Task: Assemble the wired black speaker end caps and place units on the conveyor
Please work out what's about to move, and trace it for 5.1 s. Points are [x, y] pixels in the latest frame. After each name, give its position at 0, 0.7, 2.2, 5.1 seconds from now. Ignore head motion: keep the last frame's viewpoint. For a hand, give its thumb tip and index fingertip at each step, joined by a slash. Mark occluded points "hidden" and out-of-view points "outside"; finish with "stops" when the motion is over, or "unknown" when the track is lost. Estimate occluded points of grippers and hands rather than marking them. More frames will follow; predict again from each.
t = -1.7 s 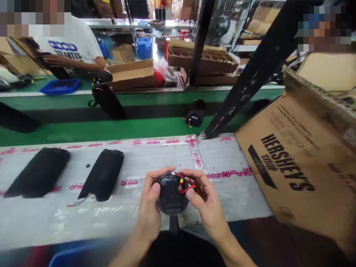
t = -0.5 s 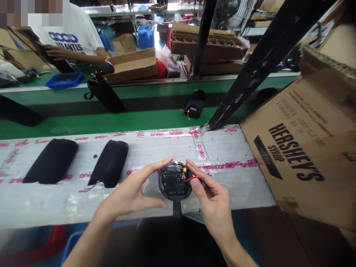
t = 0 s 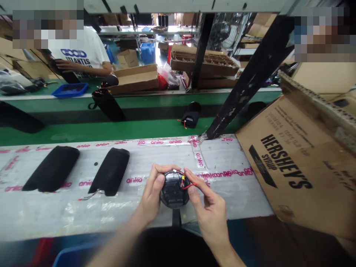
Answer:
black fabric speaker body: [173, 194] [172, 199] [168, 208] [121, 102]
black end cap with strap: [175, 189] [174, 195] [169, 204] [117, 87]
black fabric speaker body: [191, 116] [191, 116] [191, 116] [185, 202]
left hand: [160, 172]/[170, 173] [161, 189]/[164, 175] [160, 187]/[164, 175] [170, 212]/[164, 171]
right hand: [188, 184]/[184, 173] [189, 185]/[185, 173] [190, 185]/[185, 174] [269, 208]/[254, 189]

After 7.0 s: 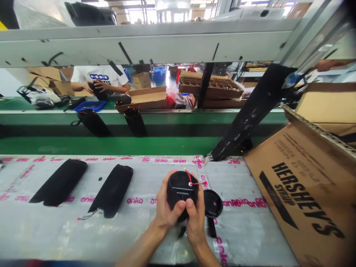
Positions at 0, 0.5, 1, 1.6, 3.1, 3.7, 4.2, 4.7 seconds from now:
black fabric speaker body: [182, 193] [182, 218] [182, 213] [182, 216] [188, 220] [188, 216] [188, 221] [191, 224]
black end cap with strap: [211, 203] [211, 203] [211, 203] [211, 203] [218, 214] [215, 207] [217, 208] [214, 207]
left hand: [184, 203]/[175, 172] [178, 228]/[175, 193] [179, 225]/[175, 193] [176, 221]/[172, 190] [202, 212]/[203, 218] [195, 207]/[196, 205] [197, 208]/[203, 215] [194, 206]/[200, 213]
right hand: [187, 197]/[191, 179] [186, 226]/[193, 198] [191, 233]/[195, 195] [195, 229]/[195, 192] [224, 233]/[218, 190] [222, 224]/[210, 189] [226, 215]/[213, 191] [222, 217]/[209, 197]

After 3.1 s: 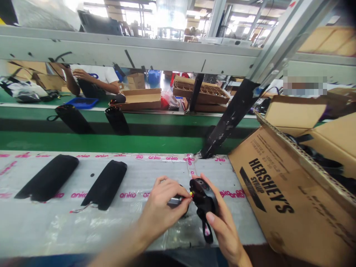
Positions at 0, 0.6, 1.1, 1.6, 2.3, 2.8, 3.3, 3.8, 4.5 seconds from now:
black fabric speaker body: [178, 203] [177, 201] [176, 204] [179, 206] [167, 201] [171, 203] [172, 204] [172, 200] [159, 199]
black end cap with strap: [203, 197] [200, 193] [202, 195] [200, 195] [183, 201] [175, 201] [174, 201] [174, 196] [172, 199]
left hand: [190, 196]/[190, 201] [184, 194]/[185, 192] [186, 194]/[191, 198] [184, 192]/[188, 198] [170, 194]/[174, 187] [165, 194]/[174, 184] [158, 192]/[167, 184] [161, 192]/[171, 184] [167, 225]/[172, 183]
right hand: [207, 211]/[204, 179] [206, 205]/[198, 179] [210, 200]/[200, 182] [207, 201]/[196, 188] [163, 218]/[186, 177] [189, 201]/[188, 185] [186, 206]/[186, 192] [186, 201]/[184, 191] [185, 201]/[184, 191]

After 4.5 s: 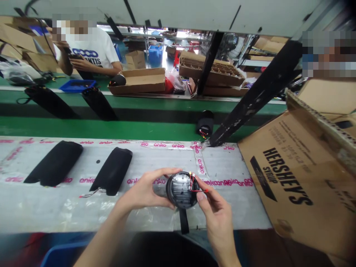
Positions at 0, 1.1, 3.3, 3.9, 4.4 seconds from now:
black fabric speaker body: [168, 189] [181, 197] hidden [141, 104] [141, 104]
black end cap with strap: [183, 190] [184, 194] hidden [124, 88] [124, 88]
black fabric speaker body: [205, 123] [205, 123] hidden [183, 202] [187, 206]
left hand: [176, 213]/[180, 172] [170, 183]/[179, 166] unknown

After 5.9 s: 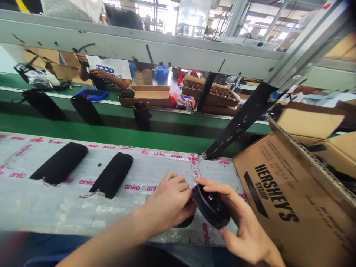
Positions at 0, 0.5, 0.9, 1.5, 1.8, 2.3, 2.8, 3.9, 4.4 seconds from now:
black fabric speaker body: [184, 214] [183, 213] [184, 211] [184, 210] [184, 211] [183, 207] [182, 210] [175, 208] [175, 210]
black end cap with strap: [211, 206] [209, 212] [208, 204] [211, 206] [211, 203] [209, 203] [208, 207] [195, 211] [180, 209]
left hand: [195, 199]/[190, 204] [191, 200]/[188, 207] [189, 199]/[193, 204] [190, 201]/[193, 206] [191, 200]/[196, 205] [190, 205]/[191, 198] [190, 200]/[189, 200] [177, 209]/[182, 203] [167, 214]/[180, 188]
right hand: [217, 227]/[204, 189] [222, 240]/[205, 201] [211, 227]/[208, 191] [216, 226]/[209, 191] [218, 221]/[208, 188] [209, 217]/[207, 186] [213, 232]/[204, 189] [183, 245]/[190, 187] [176, 232]/[190, 196]

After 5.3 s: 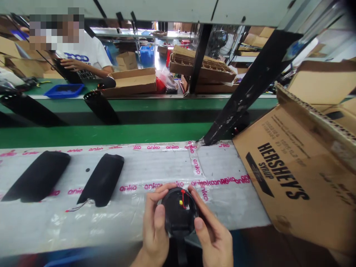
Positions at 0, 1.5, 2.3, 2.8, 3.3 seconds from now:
black fabric speaker body: [177, 217] [179, 216] [181, 217] [167, 155] [163, 114]
black end cap with strap: [179, 211] [182, 211] [183, 213] [174, 145] [162, 102]
left hand: [159, 206]/[167, 198] [169, 196]/[185, 189] [169, 199]/[185, 189] [107, 188]/[93, 175] [100, 192]/[81, 172]
right hand: [194, 217]/[191, 194] [185, 228]/[190, 195] [195, 229]/[190, 194] [163, 165]/[169, 146] [160, 116]/[161, 110]

